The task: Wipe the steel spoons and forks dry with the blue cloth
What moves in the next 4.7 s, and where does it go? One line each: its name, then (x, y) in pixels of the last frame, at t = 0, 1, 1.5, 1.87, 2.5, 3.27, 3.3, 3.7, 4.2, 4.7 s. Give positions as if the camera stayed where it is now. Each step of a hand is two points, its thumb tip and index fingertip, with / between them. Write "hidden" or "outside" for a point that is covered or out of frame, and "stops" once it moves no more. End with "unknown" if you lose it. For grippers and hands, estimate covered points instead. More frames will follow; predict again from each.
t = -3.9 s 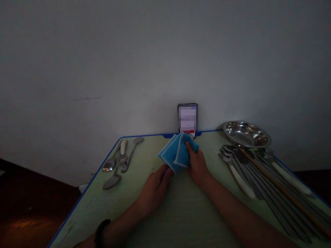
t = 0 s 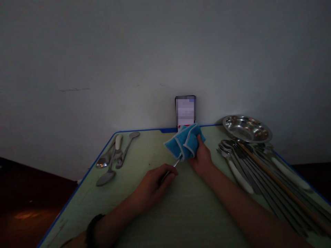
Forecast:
blue cloth: (185, 142) (185, 142) (181, 145) (180, 145) (180, 145) (180, 145) (180, 145) (181, 143) (178, 146) (179, 145)
steel spoon: (178, 161) (182, 168) (177, 166) stops
left hand: (173, 175)/(176, 176) (176, 198)/(177, 210) (178, 182)/(168, 196) (176, 186)/(164, 198) (176, 189)/(164, 199) stops
right hand: (198, 134)/(191, 133) (196, 134)/(190, 135) (190, 135)/(186, 135) (190, 134)/(185, 135) (191, 134)/(185, 136) (191, 134)/(184, 136) (191, 134)/(185, 136) (190, 134)/(187, 133) (186, 136)/(185, 134) (189, 135)/(186, 134)

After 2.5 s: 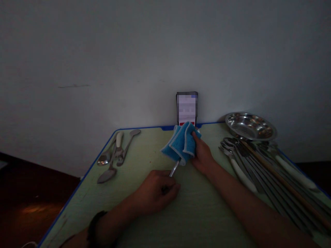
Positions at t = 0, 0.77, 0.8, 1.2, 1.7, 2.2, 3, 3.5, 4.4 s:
blue cloth: (181, 143) (181, 143) (181, 143) (182, 141) (179, 144) (180, 143) (177, 146) (182, 141) (187, 139)
left hand: (177, 187)/(165, 196) (178, 187)/(165, 197) (178, 187)/(164, 198) (178, 188)/(163, 199) (178, 188)/(164, 199) (177, 187)/(163, 197) (177, 188)/(163, 198) (175, 197)/(158, 204) (177, 192)/(160, 201)
right hand: (192, 132)/(186, 133) (192, 132)/(186, 133) (193, 132)/(186, 133) (192, 132)/(188, 131) (187, 134)/(186, 131) (191, 132)/(187, 132) (185, 135)/(182, 134) (193, 132)/(190, 131) (199, 131)/(195, 133)

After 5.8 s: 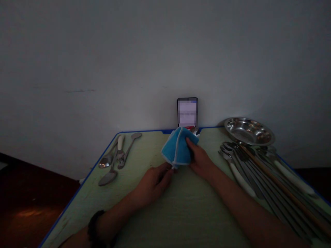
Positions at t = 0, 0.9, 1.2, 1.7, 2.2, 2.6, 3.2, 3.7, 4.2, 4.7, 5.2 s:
blue cloth: (179, 147) (187, 143) (187, 143) (185, 144) (182, 146) (182, 146) (182, 147) (183, 146) (180, 149) (187, 143) (187, 146)
steel spoon: (173, 168) (178, 165) (181, 166) (177, 164) (173, 163) (175, 163) (174, 163) (167, 155) (174, 168) (179, 169) (180, 169)
left hand: (174, 171)/(175, 175) (173, 186)/(170, 188) (173, 187)/(168, 192) (174, 179)/(169, 187) (165, 178)/(159, 188) (165, 180)/(158, 190) (165, 178)/(158, 188) (154, 160)/(156, 175) (172, 182)/(164, 188) (171, 192)/(160, 197) (173, 191)/(171, 195)
right hand: (186, 138)/(180, 138) (195, 136)/(192, 137) (196, 136)/(191, 136) (192, 136)/(189, 136) (190, 138)/(187, 137) (187, 138)/(187, 136) (187, 140)/(185, 138) (188, 139)/(186, 136) (185, 141)/(182, 140) (194, 136)/(192, 137) (191, 136)/(191, 136)

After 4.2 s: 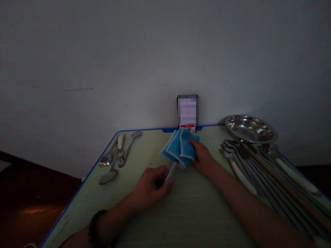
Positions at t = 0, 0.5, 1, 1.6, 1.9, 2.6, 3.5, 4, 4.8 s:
blue cloth: (180, 147) (187, 142) (187, 144) (184, 144) (185, 144) (192, 143) (180, 169) (185, 186) (213, 184)
steel spoon: (174, 166) (179, 167) (180, 168) (177, 166) (179, 166) (184, 171) (200, 187) (184, 179) (181, 164)
left hand: (172, 180)/(164, 187) (171, 191)/(160, 195) (173, 189)/(171, 193) (176, 175)/(171, 189) (177, 180)/(171, 193) (184, 188)/(177, 204) (151, 152)/(154, 164) (159, 155)/(163, 166) (157, 156)/(162, 165)
right hand: (186, 139)/(183, 138) (194, 134)/(192, 135) (191, 134)/(191, 134) (187, 138)/(190, 135) (189, 137)/(190, 135) (198, 132)/(193, 140) (172, 156)/(172, 160) (172, 173)/(178, 177) (191, 168)/(195, 169)

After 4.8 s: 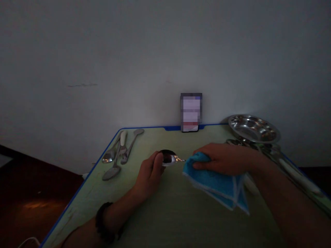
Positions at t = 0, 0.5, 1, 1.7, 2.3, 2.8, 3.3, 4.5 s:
blue cloth: (216, 182) (181, 175) (179, 171) (178, 174) (177, 175) (177, 153) (185, 149) (168, 158)
steel spoon: (184, 161) (167, 152) (168, 145) (167, 147) (165, 147) (181, 128) (197, 129) (174, 135)
left hand: (160, 153)/(164, 162) (154, 143)/(158, 153) (161, 148)/(163, 145) (163, 151)/(168, 148) (161, 152)/(165, 148) (160, 156)/(159, 155) (175, 173)/(174, 174) (168, 178)/(165, 185)
right hand: (195, 166)/(198, 167) (171, 159)/(178, 167) (172, 154)/(175, 160) (171, 158)/(174, 162) (170, 156)/(171, 160) (180, 139)/(177, 140) (192, 139)/(188, 141) (172, 146)/(169, 144)

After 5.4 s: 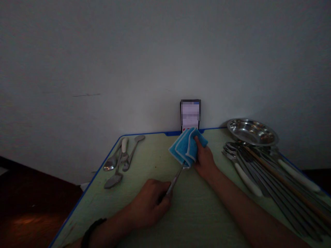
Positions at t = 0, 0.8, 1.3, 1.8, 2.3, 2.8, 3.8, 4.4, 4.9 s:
blue cloth: (187, 147) (191, 146) (196, 150) (187, 153) (178, 156) (187, 148) (182, 152) (187, 148) (179, 155)
steel spoon: (179, 172) (180, 167) (174, 167) (176, 163) (178, 157) (179, 168) (170, 172) (178, 167) (170, 171)
left hand: (174, 194)/(171, 206) (175, 179)/(181, 175) (170, 170)/(167, 184) (170, 173)/(166, 182) (171, 172)/(167, 185) (175, 184)/(169, 195) (173, 178)/(167, 191) (173, 182)/(166, 195) (172, 178)/(168, 188)
right hand: (195, 135)/(191, 138) (201, 134)/(191, 137) (210, 131)/(196, 138) unknown

